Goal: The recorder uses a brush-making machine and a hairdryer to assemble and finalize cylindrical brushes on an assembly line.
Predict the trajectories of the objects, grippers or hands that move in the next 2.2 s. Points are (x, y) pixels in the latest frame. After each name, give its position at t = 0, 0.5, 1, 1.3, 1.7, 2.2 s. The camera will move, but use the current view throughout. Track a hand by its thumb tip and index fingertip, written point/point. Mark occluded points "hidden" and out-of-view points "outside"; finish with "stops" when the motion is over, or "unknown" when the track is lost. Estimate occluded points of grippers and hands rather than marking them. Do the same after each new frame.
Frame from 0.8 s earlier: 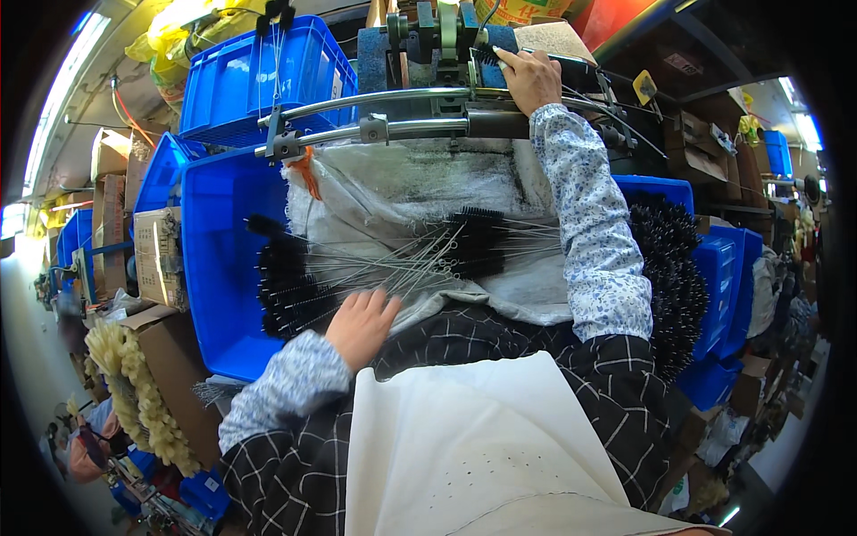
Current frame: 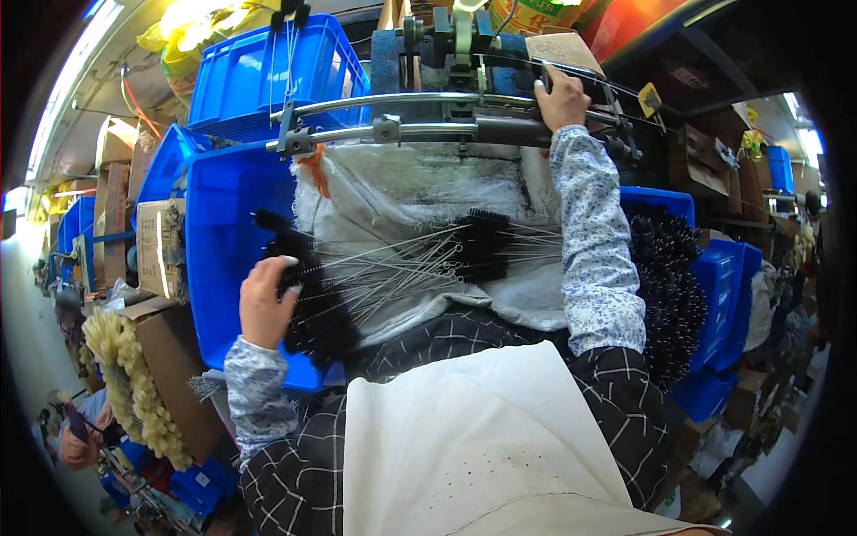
black cylindrical brush with wire handle: (589, 80) (530, 63) (499, 58) (552, 67) (580, 73) hidden
black cylindrical brush with wire handle: (345, 257) (289, 264) (287, 262) (250, 282) (312, 253) (442, 198)
left hand: (293, 291)/(290, 266) (204, 293)/(197, 282) (212, 292)/(197, 281) (137, 338)/(143, 334) (200, 249)/(191, 239) (349, 214)/(336, 183)
right hand: (537, 84)/(546, 66) (512, 77)/(519, 59) (487, 71)/(489, 65) (530, 79)/(534, 65) (591, 82)/(589, 75) (451, 191)/(443, 177)

